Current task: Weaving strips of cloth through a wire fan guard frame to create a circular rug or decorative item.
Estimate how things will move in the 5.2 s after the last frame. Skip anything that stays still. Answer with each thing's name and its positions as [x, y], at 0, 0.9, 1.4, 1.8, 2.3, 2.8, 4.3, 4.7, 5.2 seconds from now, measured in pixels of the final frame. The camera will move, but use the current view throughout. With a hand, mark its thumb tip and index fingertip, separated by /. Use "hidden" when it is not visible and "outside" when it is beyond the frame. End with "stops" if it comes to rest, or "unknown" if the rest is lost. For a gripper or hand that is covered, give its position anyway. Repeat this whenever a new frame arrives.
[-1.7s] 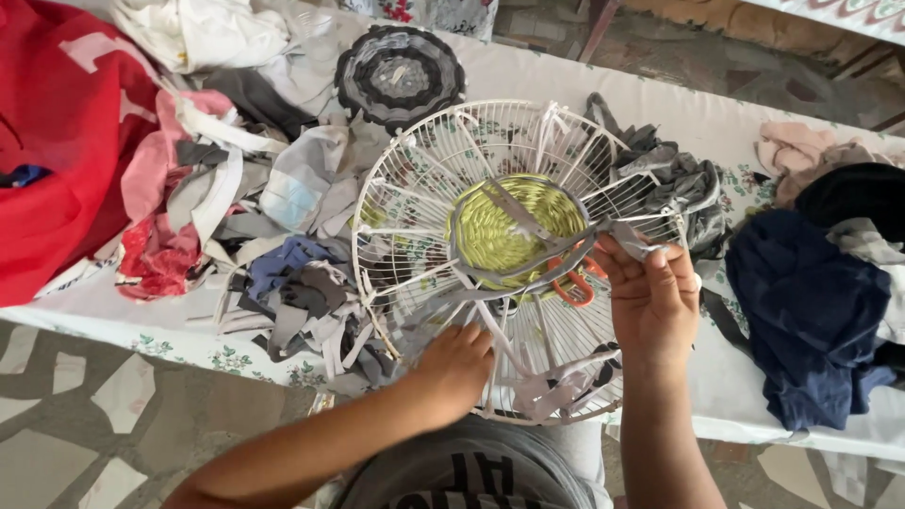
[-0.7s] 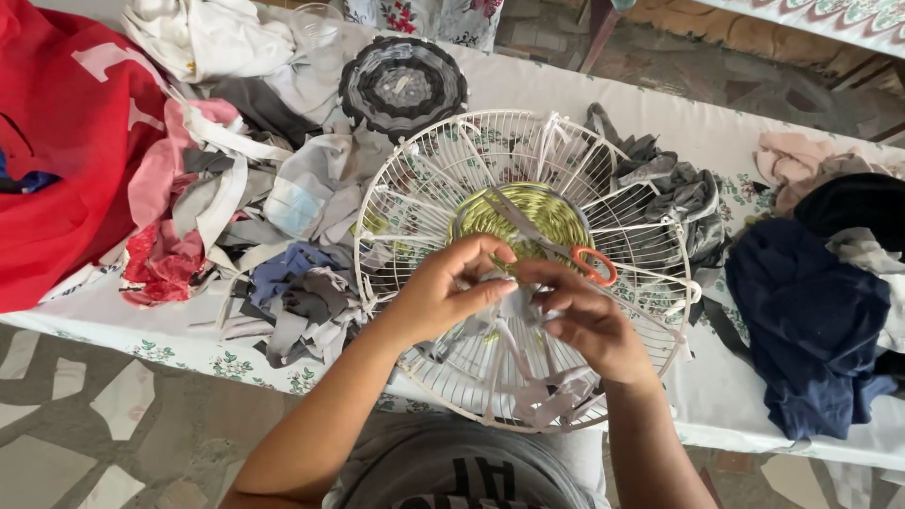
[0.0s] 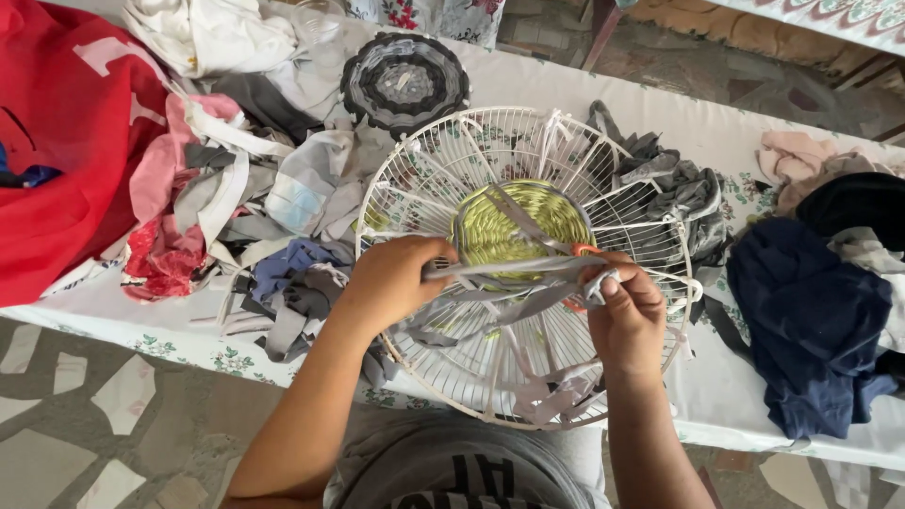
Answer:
grey cloth strip: [516, 283] [495, 290] [506, 293] [498, 311] [528, 299] [516, 297] [526, 294] [521, 299] [514, 313]
left hand: [446, 286]/[450, 260] [449, 260]/[461, 248] [478, 253]/[488, 268] [427, 273]/[421, 260] [542, 311]/[543, 336] [502, 288]/[519, 302] [519, 305]/[521, 300] [515, 307]/[510, 300] [505, 300]/[512, 297]
right hand: [605, 283]/[602, 290] [544, 330]/[534, 326] [551, 299]/[555, 295] [554, 289]/[557, 290] [539, 301]/[544, 288] [533, 302]/[537, 292] [534, 301]/[532, 289] [522, 313]/[528, 298] [535, 315]/[530, 292]

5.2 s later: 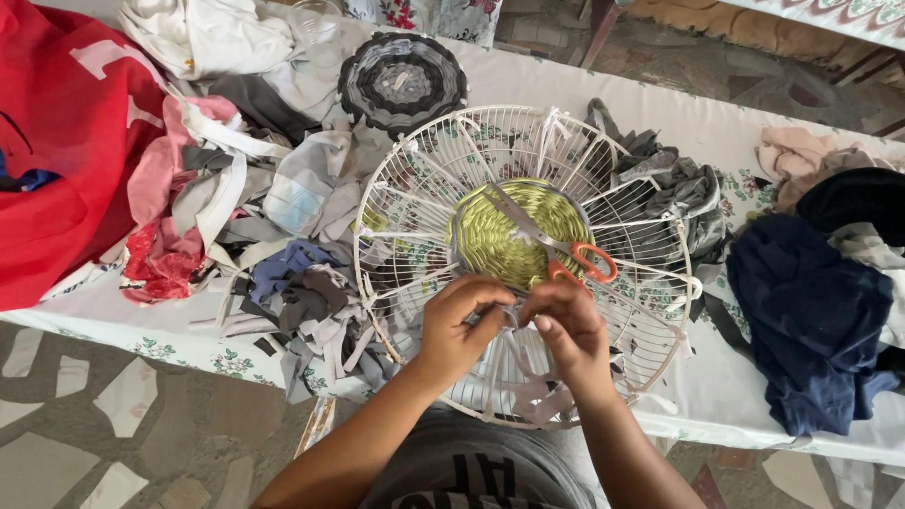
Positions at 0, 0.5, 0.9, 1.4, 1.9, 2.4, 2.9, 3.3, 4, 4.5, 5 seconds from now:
grey cloth strip: [513, 314] [514, 292] [509, 304] [532, 256] [522, 293] [534, 307] [656, 251] [523, 303] [539, 307] [585, 320] [604, 299]
left hand: [504, 300]/[511, 297] [473, 285]/[476, 288] [496, 306]/[507, 288] [434, 249]/[434, 234] [488, 281]/[488, 260] [485, 284]/[487, 271] [456, 277]/[453, 268] [494, 292]/[495, 274] [507, 308]/[499, 284] [519, 316]/[523, 333] [466, 283]/[442, 318]
right hand: [534, 316]/[529, 292] [692, 235]/[690, 261] [518, 315]/[513, 287] [725, 230]/[711, 234] [543, 292]/[541, 284] [581, 289]/[583, 258] [801, 239]/[793, 238] [512, 331]/[515, 282] [537, 313]/[534, 307] [581, 292]/[586, 300] [617, 258]/[636, 289]

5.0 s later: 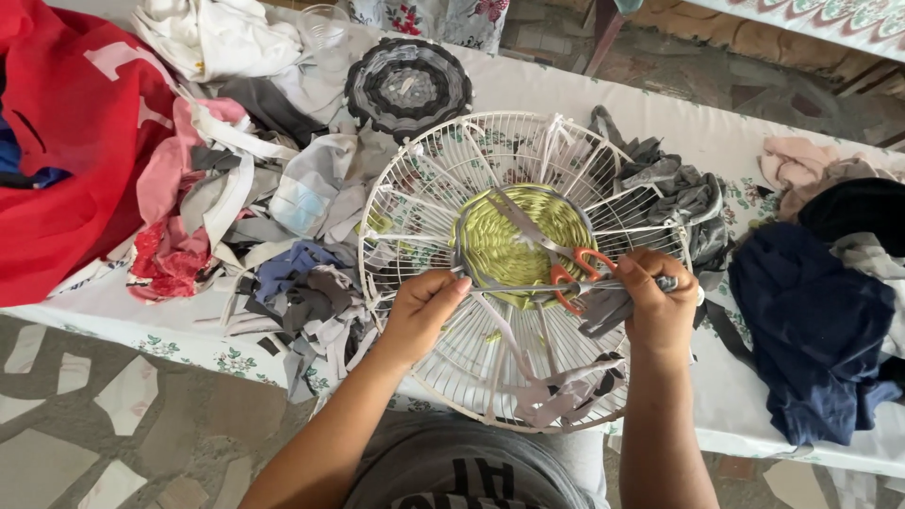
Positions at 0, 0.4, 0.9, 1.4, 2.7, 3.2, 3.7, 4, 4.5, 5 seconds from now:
grey cloth strip: [605, 301] [569, 327] [572, 344] [562, 344] [545, 350] [541, 355] [542, 353] [614, 326] [656, 284] [561, 301]
left hand: [469, 283]/[445, 318] [523, 314]/[523, 310] [553, 325]/[554, 322] [537, 329]/[537, 319] [530, 315]/[530, 313] [520, 311]/[520, 317] [522, 314]/[512, 331] [511, 351]/[513, 351] [486, 319]/[502, 304] [501, 324]/[503, 311]
right hand: [618, 261]/[637, 293] [570, 295]/[584, 313] [568, 300]/[576, 321] [543, 321]/[546, 322] [548, 322]/[540, 325] [550, 334]/[546, 347] [542, 337]/[540, 343] [682, 293]/[674, 310] [699, 274]/[728, 260] [550, 301]/[554, 277]

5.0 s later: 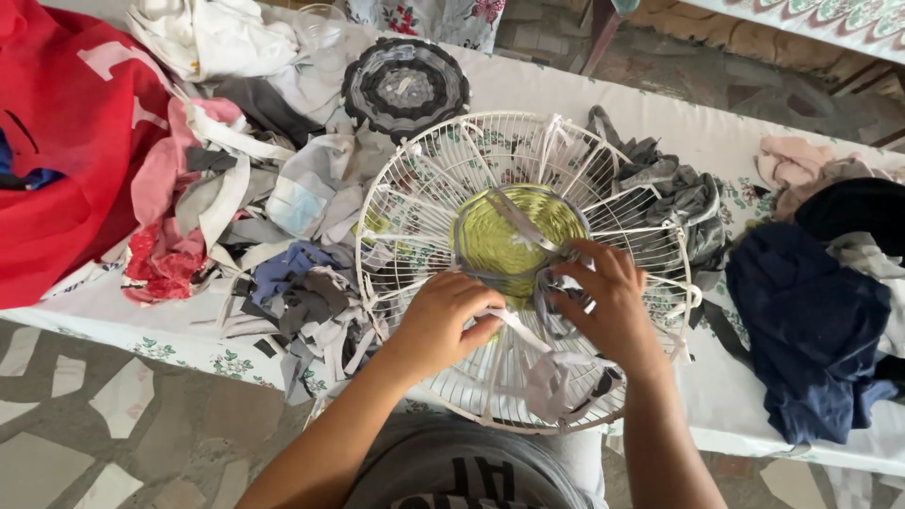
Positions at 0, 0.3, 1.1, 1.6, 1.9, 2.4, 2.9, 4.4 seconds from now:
grey cloth strip: [561, 297] [570, 283] [570, 283] [570, 283] [570, 283] [570, 283] [570, 283] [454, 338]
pale pink cloth strip: [553, 380] [509, 296] [554, 256] [565, 373] [632, 304] [580, 261] [558, 275] [479, 356]
left hand: [501, 320]/[502, 307] [432, 262]/[435, 250] [412, 247]/[424, 236] [568, 365]/[569, 371] [484, 326]/[494, 283] [512, 343]/[509, 345] [519, 362]/[523, 357] [473, 349]/[479, 291]
right hand: [549, 297]/[554, 273] [556, 338]/[540, 317] [687, 265]/[680, 248] [548, 342]/[540, 282] [664, 298]/[652, 290] [518, 282]/[505, 256] [499, 329]/[488, 315] [456, 355]/[457, 314]

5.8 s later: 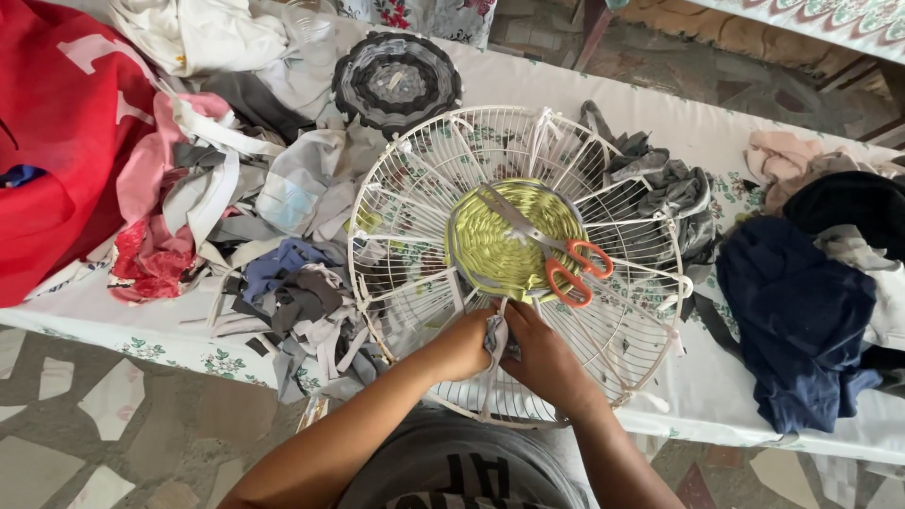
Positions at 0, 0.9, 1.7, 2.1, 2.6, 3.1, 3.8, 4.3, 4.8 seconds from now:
grey cloth strip: [496, 335] [507, 342] [495, 334] [567, 318] [682, 300] [562, 352] [522, 322] [516, 358] [515, 358]
pale pink cloth strip: [498, 345] [503, 332] [496, 344] [543, 312] [659, 312] [558, 349] hidden hidden hidden
left hand: [478, 358]/[496, 333] [482, 344]/[496, 334] [477, 354]/[490, 311] [488, 324]/[512, 299] [487, 316]/[501, 302] [540, 356]/[554, 317] [532, 351]/[545, 352] [497, 374]/[507, 359] [507, 355]/[511, 322]
right hand: [504, 363]/[500, 303] [505, 361]/[502, 330] [505, 360]/[497, 315] [568, 320]/[557, 289] [725, 290]/[722, 281] [556, 364]/[553, 334] [556, 309]/[544, 259] [550, 279]/[546, 254] [510, 406]/[520, 332]

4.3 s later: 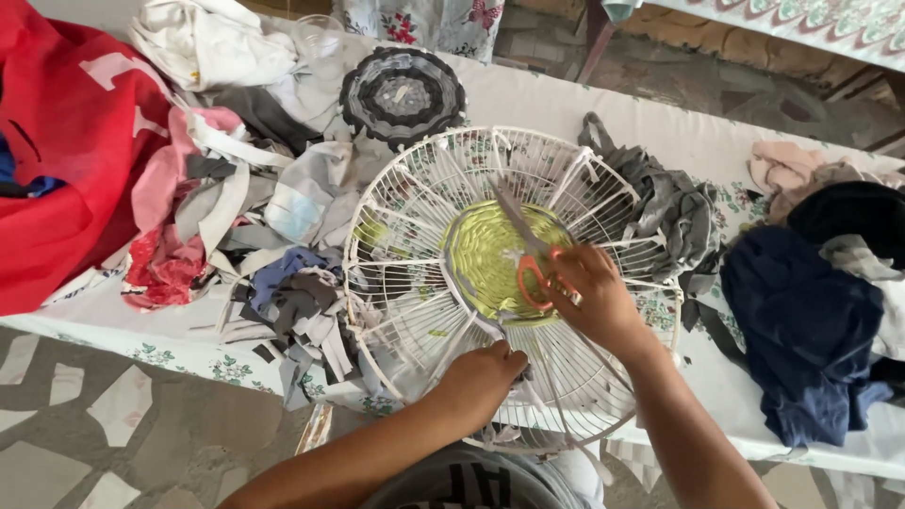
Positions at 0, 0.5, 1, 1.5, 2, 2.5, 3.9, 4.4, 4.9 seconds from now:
white wire fan guard with green woven center: [509, 276] [515, 278] [517, 284] [513, 284] [513, 289] [512, 297] [522, 287] [505, 292] [503, 290]
grey cloth strip: [518, 368] [516, 367] [606, 328] [587, 307] [573, 288] [568, 323] [518, 334] [529, 317] [512, 308]
pale pink cloth strip: hidden hidden [609, 337] [594, 312] [583, 291] [579, 317] hidden [531, 310] [517, 315]
orange-handled scissors: [534, 247] [539, 258] [539, 258] [539, 258] [539, 258] [539, 258] [551, 270] [536, 260] [539, 255]
left hand: [498, 383]/[509, 368] [509, 364]/[512, 331] [497, 379]/[500, 358] [577, 328]/[590, 274] [562, 303]/[576, 265] [553, 338]/[556, 300] [366, 303]/[349, 249] [514, 363]/[533, 285] [507, 317]/[524, 285]
right hand: [551, 289]/[546, 264] [512, 416]/[521, 342] [607, 343]/[610, 326] [561, 334]/[576, 279] [574, 385]/[568, 384] [576, 369]/[600, 294] [529, 353]/[516, 318] [526, 342]/[522, 271] [536, 339]/[534, 306]

